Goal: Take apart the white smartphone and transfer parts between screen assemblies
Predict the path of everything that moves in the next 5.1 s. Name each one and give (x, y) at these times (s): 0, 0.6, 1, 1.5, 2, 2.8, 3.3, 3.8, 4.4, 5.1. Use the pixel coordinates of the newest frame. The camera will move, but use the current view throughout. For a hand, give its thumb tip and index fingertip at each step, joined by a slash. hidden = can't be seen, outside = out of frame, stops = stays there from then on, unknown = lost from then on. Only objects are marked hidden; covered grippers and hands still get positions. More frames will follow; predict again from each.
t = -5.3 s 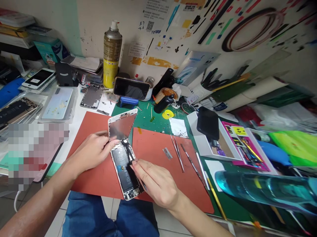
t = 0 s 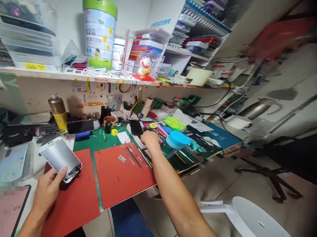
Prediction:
white phone screen assembly: hidden (75, 172) (78, 178) (79, 177) (76, 158) (75, 162) (76, 165) (77, 164) (79, 161) (79, 160)
right hand: (141, 135)/(146, 133) (104, 170)/(91, 163) (89, 180)/(84, 180) (89, 180)/(85, 178) (91, 152)/(87, 147) (89, 155)/(83, 155) (86, 156)/(84, 158) (88, 159)/(82, 160) (89, 160)/(82, 160) (90, 160)/(81, 159)

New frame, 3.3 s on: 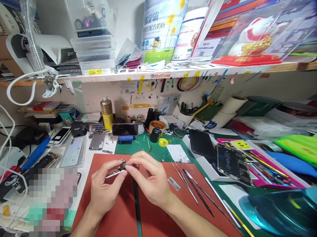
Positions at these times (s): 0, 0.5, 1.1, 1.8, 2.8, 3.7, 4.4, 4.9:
left hand: (124, 172)/(123, 163) (120, 172)/(123, 169) (119, 173)/(125, 169) (119, 173)/(125, 169) (119, 174)/(126, 171) (120, 174)/(124, 171) (120, 174)/(121, 169) (120, 175)/(124, 171)
right hand: (129, 166)/(126, 168) (130, 170)/(123, 169) (131, 172)/(123, 171) (132, 173)/(123, 169) (135, 161)/(134, 168) (130, 172)/(124, 171) (131, 171)/(125, 170) (133, 171)/(125, 173)

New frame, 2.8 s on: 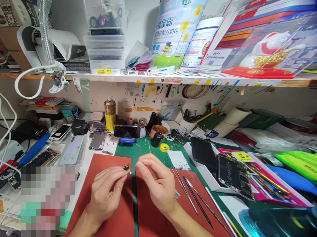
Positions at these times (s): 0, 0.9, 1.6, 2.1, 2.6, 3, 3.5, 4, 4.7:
white phone screen assembly: (124, 171) (124, 174) (121, 176) (124, 172) (124, 172) (124, 172) (117, 175) (113, 171) (123, 231)
left hand: (121, 177)/(129, 174) (121, 177)/(126, 174) (122, 176)/(123, 171) (122, 177)/(127, 174) (121, 176)/(127, 173) (120, 177)/(128, 175) (119, 177)/(116, 161) (116, 189)/(95, 165) (109, 188)/(127, 185)
right hand: (139, 164)/(137, 172) (133, 175)/(128, 174) (134, 174)/(129, 173) (136, 175)/(129, 177) (135, 176)/(127, 175) (135, 178)/(128, 177) (137, 173)/(130, 167) (124, 177)/(119, 180) outside

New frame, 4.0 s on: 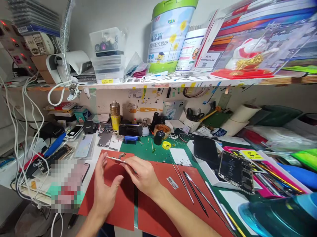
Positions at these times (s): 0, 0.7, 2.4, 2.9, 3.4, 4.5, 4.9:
white phone screen assembly: (117, 159) (124, 202) hidden (127, 181) (124, 179) stops
left hand: (119, 173)/(103, 154) (114, 172)/(129, 171) unknown
right hand: (125, 164)/(122, 166) (134, 207)/(133, 219) outside unknown

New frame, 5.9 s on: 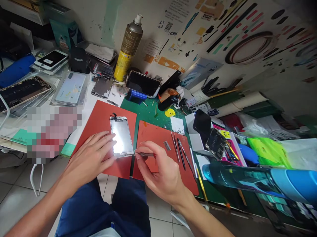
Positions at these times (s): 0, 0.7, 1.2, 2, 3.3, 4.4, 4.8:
silver precision screwdriver with red cap: (144, 154) (138, 151) (137, 152) (151, 150) (188, 162) (144, 151) (141, 152)
left hand: (113, 156)/(118, 143) (112, 155)/(117, 143) (112, 156)/(118, 143) (114, 158)/(119, 146) (155, 127)/(151, 128) (110, 147)/(121, 147) (110, 147)/(121, 148)
right hand: (141, 156)/(139, 145) (138, 153)/(138, 154) (139, 155)/(137, 153) (149, 149)/(153, 144) (189, 159)/(196, 159) (139, 151)/(139, 148) (137, 154)/(133, 151)

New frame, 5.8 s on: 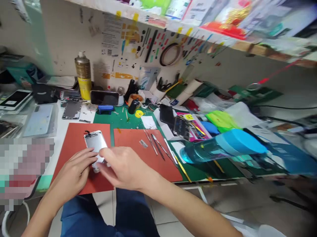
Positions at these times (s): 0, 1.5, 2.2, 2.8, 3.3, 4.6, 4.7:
silver precision screwdriver with red cap: hidden (156, 152) (158, 157) (127, 158) (117, 161) (109, 161) (109, 163)
left hand: (89, 165)/(100, 160) (121, 148)/(122, 151) (125, 136)/(128, 136) (89, 167)/(99, 161) (86, 168)/(99, 164) stops
right hand: (104, 165)/(102, 166) (155, 149)/(161, 150) (157, 154)/(163, 158) (125, 160)/(126, 159) (115, 163)/(113, 163) (107, 164)/(105, 164) (107, 164)/(105, 165)

